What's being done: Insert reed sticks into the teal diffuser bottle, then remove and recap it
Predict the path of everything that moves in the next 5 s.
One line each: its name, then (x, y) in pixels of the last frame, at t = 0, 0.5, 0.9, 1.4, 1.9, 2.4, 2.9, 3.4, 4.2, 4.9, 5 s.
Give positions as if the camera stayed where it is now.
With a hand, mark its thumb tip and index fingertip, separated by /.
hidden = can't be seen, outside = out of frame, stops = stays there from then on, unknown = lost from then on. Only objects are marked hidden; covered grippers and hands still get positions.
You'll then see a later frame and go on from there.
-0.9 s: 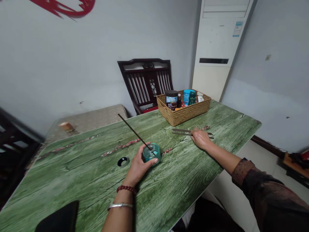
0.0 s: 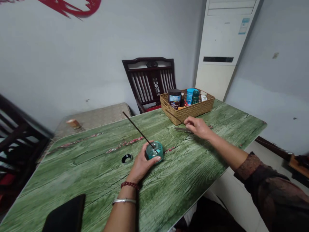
dark reed stick: (180, 121) (150, 119) (141, 128) stops
dark reed stick: hidden hidden hidden hidden (193, 137) (162, 112) (151, 124) stops
dark reed stick: hidden hidden hidden hidden hidden hidden hidden hidden (195, 133) (184, 119) (180, 104)
right hand: (187, 126)/(185, 126) (148, 125)/(151, 122) (156, 137)/(155, 133) (195, 135)/(193, 134) (195, 135)/(195, 137) (160, 117)/(162, 114) (153, 137)/(153, 133) (197, 134)/(193, 130) (196, 135)/(195, 134) (184, 122)/(182, 120) (176, 115)/(175, 113)

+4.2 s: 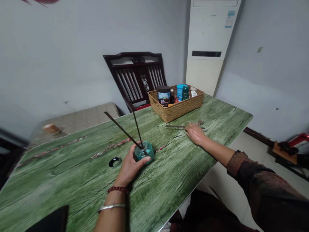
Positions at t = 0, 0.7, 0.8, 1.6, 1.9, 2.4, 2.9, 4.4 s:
dark reed stick: (186, 130) (173, 117) (166, 102) (124, 129) (124, 129) (124, 129) (124, 129) hidden
dark reed stick: hidden hidden hidden (185, 127) (185, 127) (186, 130) (178, 118) (127, 129)
right hand: (187, 132)/(187, 130) (173, 120)/(171, 118) (162, 114)/(162, 112) (161, 138)/(159, 136) (189, 129)/(186, 126) (188, 131)/(187, 130) (181, 120)/(180, 119) (192, 130)/(191, 128)

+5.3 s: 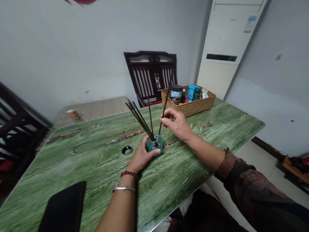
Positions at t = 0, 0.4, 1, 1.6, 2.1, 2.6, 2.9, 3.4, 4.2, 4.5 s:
teal glass diffuser bottle: (154, 145) (154, 144) (152, 138) (146, 122) (148, 122) (148, 122) (148, 122) (147, 122) (162, 149) (162, 146)
dark reed stick: (166, 103) (152, 115) hidden hidden hidden hidden hidden hidden hidden hidden
bunch of dark reed sticks: hidden hidden (140, 114) (137, 100) (138, 102) (138, 102) (138, 102) (139, 100) (159, 122) (187, 93)
left hand: (160, 149)/(154, 137) (160, 149)/(154, 136) (157, 140)/(149, 131) (148, 122)/(135, 115) (138, 139)/(125, 125) (141, 143)/(129, 130) (137, 137)/(131, 129) (154, 121)/(144, 114) (170, 150)/(160, 134) (169, 151)/(160, 136)
right hand: (160, 120)/(163, 119) (153, 128)/(154, 128) (168, 134)/(166, 132) (167, 134)/(165, 133) (170, 126)/(167, 118) (170, 134)/(164, 123) (168, 134)/(163, 124) (165, 129)/(161, 127) (154, 128)/(152, 129) (175, 101)/(172, 104)

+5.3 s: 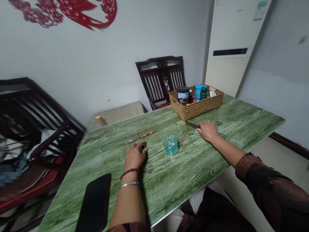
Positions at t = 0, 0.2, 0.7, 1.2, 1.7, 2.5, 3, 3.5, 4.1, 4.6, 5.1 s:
teal glass diffuser bottle: (171, 145) (171, 145) (160, 146) stops
ring-shaped bottle cap: (143, 147) (143, 145) (145, 138) (157, 139) (158, 141) (158, 140) stops
right hand: (197, 129)/(200, 126) (185, 140)/(184, 131) (159, 155)/(159, 139) stops

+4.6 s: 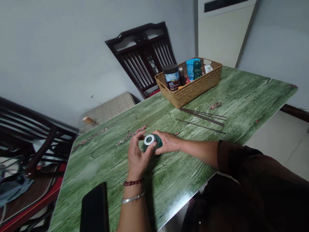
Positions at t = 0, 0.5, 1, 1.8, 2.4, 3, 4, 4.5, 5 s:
left hand: (153, 144)/(145, 132) (152, 146)/(145, 130) (157, 145)/(143, 129) (155, 142)/(147, 133) (137, 151)/(130, 146) (130, 171)/(135, 174) (155, 160)/(144, 170) (137, 146)/(128, 141) (152, 144)/(146, 131)
right hand: (153, 155)/(151, 137) (154, 155)/(151, 137) (153, 155)/(150, 137) (153, 153)/(151, 136) (155, 145)/(157, 129) (182, 121)/(189, 131) (166, 152)/(182, 148) (158, 150)/(160, 134) (154, 153)/(151, 135)

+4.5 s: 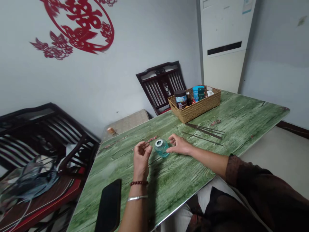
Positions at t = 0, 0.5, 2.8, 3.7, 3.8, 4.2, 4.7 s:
ring-shaped bottle cap: (159, 143) (158, 143) hidden (144, 154) stops
left hand: (151, 147)/(145, 144) (161, 147)/(158, 138) unknown
right hand: (166, 153)/(168, 142) (162, 158)/(161, 143) (161, 159)/(160, 143) (162, 159)/(160, 143) (162, 158)/(160, 143) (162, 157)/(160, 141) (196, 137)/(198, 135)

